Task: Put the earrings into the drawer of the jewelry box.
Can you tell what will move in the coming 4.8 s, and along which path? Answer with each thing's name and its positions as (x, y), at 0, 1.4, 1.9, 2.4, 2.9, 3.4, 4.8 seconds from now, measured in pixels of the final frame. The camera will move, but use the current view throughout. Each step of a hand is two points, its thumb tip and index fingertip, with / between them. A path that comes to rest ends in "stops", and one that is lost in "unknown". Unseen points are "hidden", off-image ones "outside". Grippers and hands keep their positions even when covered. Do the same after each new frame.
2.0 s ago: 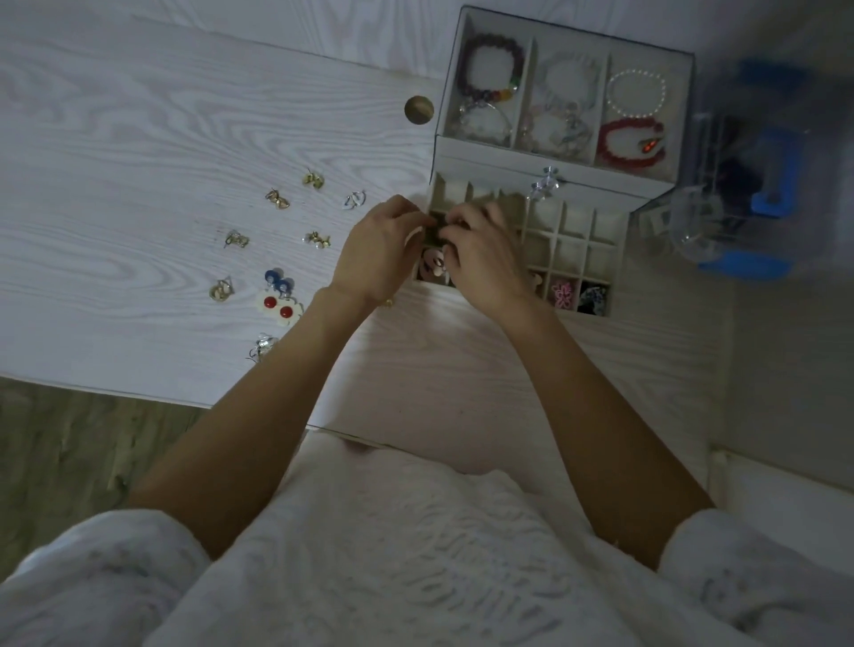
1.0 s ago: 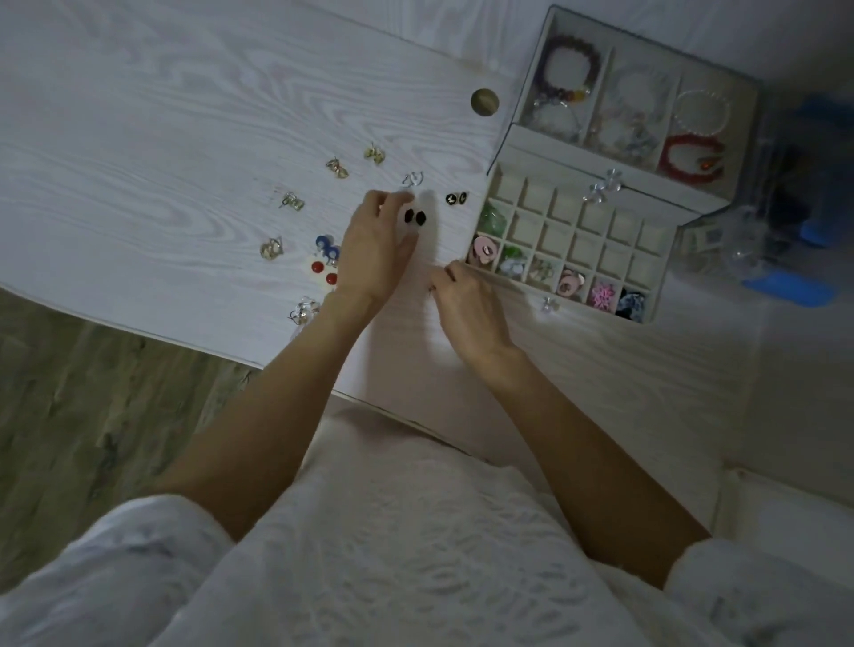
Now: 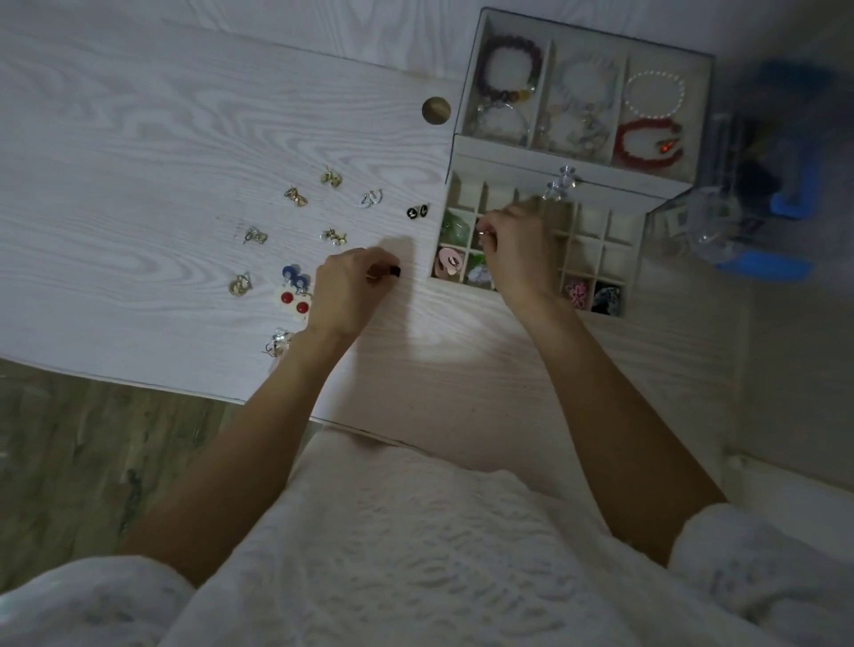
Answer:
black oval earrings: (388, 271) (514, 244) stops
silver earring: (272, 347) hidden hidden (300, 356) (347, 356) (387, 295) hidden
silver earring: (283, 340) hidden hidden (333, 355) (362, 346) (413, 330) (464, 189)
left hand: (391, 273)/(394, 262) (314, 295)/(320, 281) (290, 365)/(261, 341) (298, 365)/(293, 353) (342, 360)/(335, 360) (385, 301)/(375, 294) (413, 230)/(416, 213)
right hand: (495, 228)/(482, 218) (422, 325)/(410, 317) (283, 343)/(265, 336) (354, 355)/(340, 344) (396, 364)/(373, 352) (427, 339)/(417, 329) (456, 204)/(455, 201)

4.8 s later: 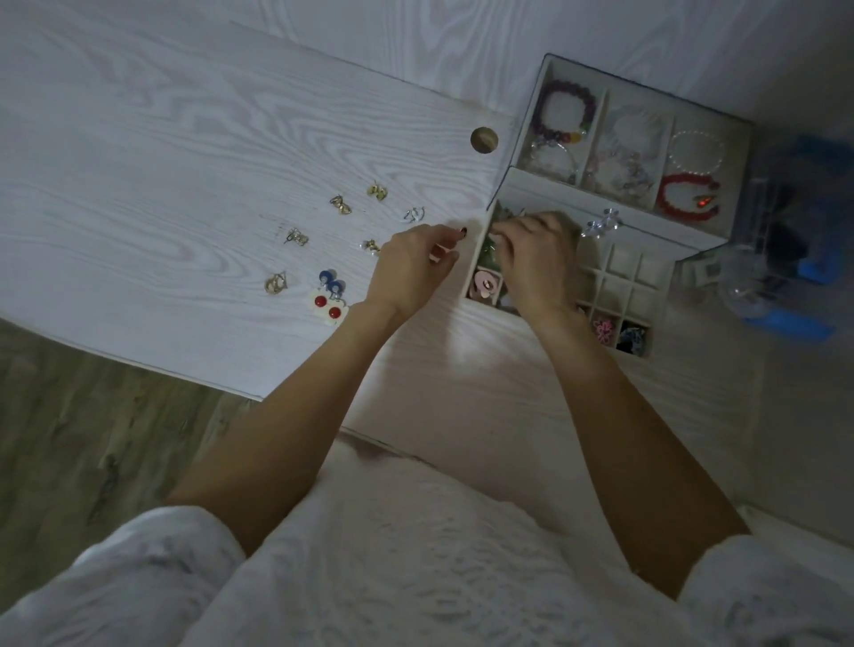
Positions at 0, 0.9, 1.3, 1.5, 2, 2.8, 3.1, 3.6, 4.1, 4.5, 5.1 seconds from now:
blue and red flower earring: (323, 289) (323, 289) (325, 290) (325, 292) (370, 308) (504, 222) (519, 230) (532, 228) (536, 224) (533, 221) (530, 228)
blue and red flower earring: (336, 302) (336, 302) (337, 300) (353, 305) (439, 301) (542, 227) stops
left hand: (454, 250)/(458, 234) (309, 312)/(310, 285) (320, 309)/(323, 261) (321, 309)/(328, 274) (372, 315)/(374, 301) (497, 228)/(515, 203) (516, 229)/(518, 207) (523, 227)/(538, 213) (512, 246)/(525, 218) (509, 259)/(532, 226) (303, 218)/(303, 192)
right hand: (497, 231)/(495, 228) (398, 309)/(387, 291) (339, 313)/(331, 255) (348, 311)/(354, 289) (428, 304)/(429, 287) (537, 223)/(544, 232) (536, 252)/(532, 239) (563, 255)/(558, 231) (555, 251)/(548, 227) (550, 256)/(545, 233) (372, 264)/(350, 231)

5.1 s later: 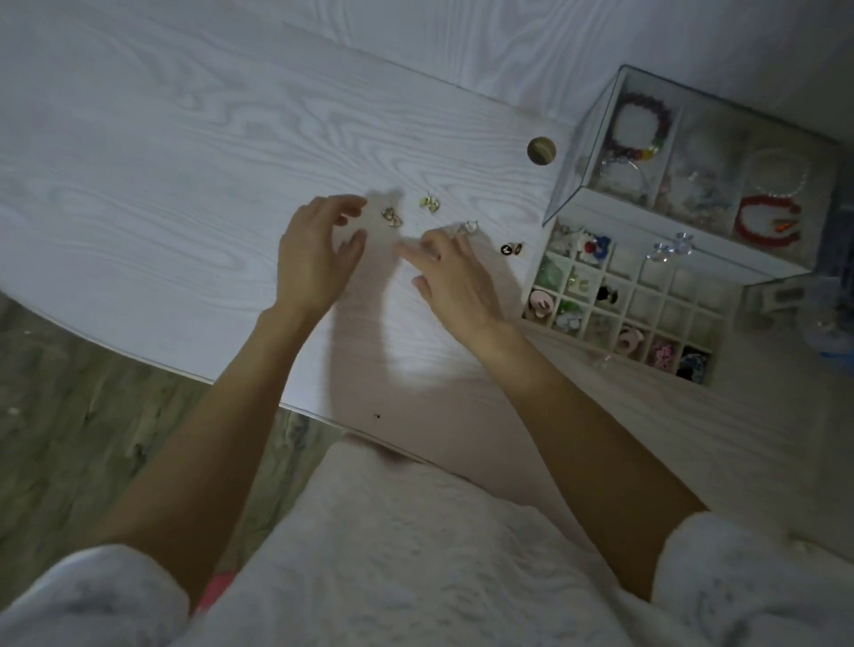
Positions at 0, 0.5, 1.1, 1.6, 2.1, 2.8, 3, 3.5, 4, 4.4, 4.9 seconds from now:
gold and pearl stud earrings: (427, 268) (429, 274) (442, 288) (651, 300) (639, 307) stops
rose gold earrings: (391, 216) (404, 227) (416, 258) (555, 278) (583, 272) (618, 265) stops
black and gold earrings: (511, 249) (511, 249) (511, 249) (511, 249) (511, 249) (511, 249) (507, 252) (496, 256) (571, 302) (669, 316) (666, 327)
silver heart outline earrings: (467, 228) (467, 228) (467, 228) (467, 228) (467, 228) (467, 228) (467, 228) (467, 235) (481, 271) (523, 282) hidden
left hand: (359, 233)/(359, 206) (401, 229)/(404, 226) (412, 257)/(410, 250) (554, 284)/(550, 278) (632, 266)/(642, 256) (452, 255)/(456, 244) (462, 231)/(463, 210) (468, 232)/(470, 227) (480, 277)/(479, 268) (516, 287)/(523, 276) (671, 296)/(675, 292)
right hand: (424, 278)/(403, 244) (450, 291)/(429, 279) (458, 297)/(439, 289) (649, 304)/(645, 294) (643, 314)/(643, 304) (548, 291)/(534, 274) (514, 253)/(497, 242) (514, 270)/(503, 273) (581, 304)/(573, 297) (676, 320)/(674, 318) (667, 348)/(675, 335)

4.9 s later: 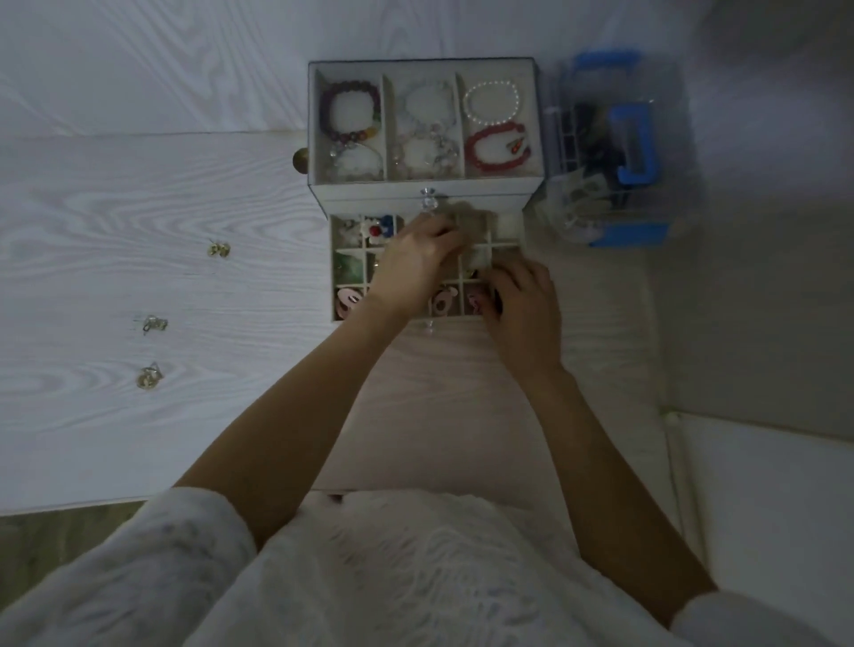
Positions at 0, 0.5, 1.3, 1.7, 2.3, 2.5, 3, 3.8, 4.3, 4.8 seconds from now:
yellow gold earrings: (219, 249) (219, 249) (219, 249) (218, 251) (234, 290) (241, 305) (372, 303) hidden hidden (507, 264)
earrings on clear card: (153, 323) (153, 323) (153, 323) (157, 323) (168, 320) (170, 319) (230, 312) hidden hidden (473, 233)
left hand: (454, 246)/(461, 241) (447, 247)/(450, 239) (194, 362)/(191, 338) (164, 334)/(147, 303) (167, 327)/(168, 321) (165, 327)/(170, 322) (230, 316)/(234, 308) (471, 246)/(469, 245) (482, 243)/(483, 234) (281, 322)/(286, 316)
right hand: (483, 292)/(487, 277) (483, 295)/(486, 278) (273, 324)/(258, 314) (226, 250)/(208, 233) (238, 288)/(241, 286) (252, 306)/(244, 305) (372, 300)/(375, 295) (509, 296)/(518, 263) (497, 307)/(514, 262) (385, 331)/(364, 312)

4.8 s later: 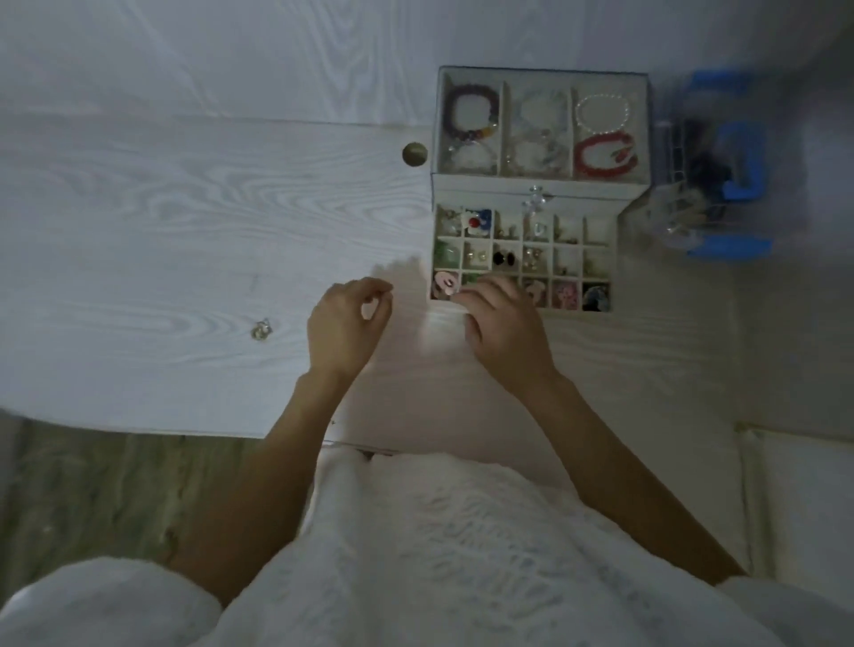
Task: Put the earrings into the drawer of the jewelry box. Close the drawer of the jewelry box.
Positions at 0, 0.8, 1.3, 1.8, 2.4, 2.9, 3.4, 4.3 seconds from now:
jewelry box drawer: (523, 260) (523, 260) (523, 260) (523, 260) (523, 260) (522, 259) (523, 223) (522, 217)
gold hoop earrings: (262, 328) (299, 321) (460, 278) (528, 255) (598, 231) (598, 231) hidden hidden
left hand: (386, 293)/(389, 289) (299, 323)/(301, 315) (454, 283)/(463, 269) (596, 232)/(604, 229) (573, 263)/(572, 251) (450, 304)/(428, 263) (452, 231)/(422, 189) (440, 213)/(427, 191)
right hand: (477, 313)/(460, 293) (431, 325)/(415, 306) (542, 318)/(546, 287) (595, 313)/(606, 280) (607, 322)/(615, 286) (597, 328)/(620, 292) (590, 279)/(614, 236) (577, 262)/(599, 225)

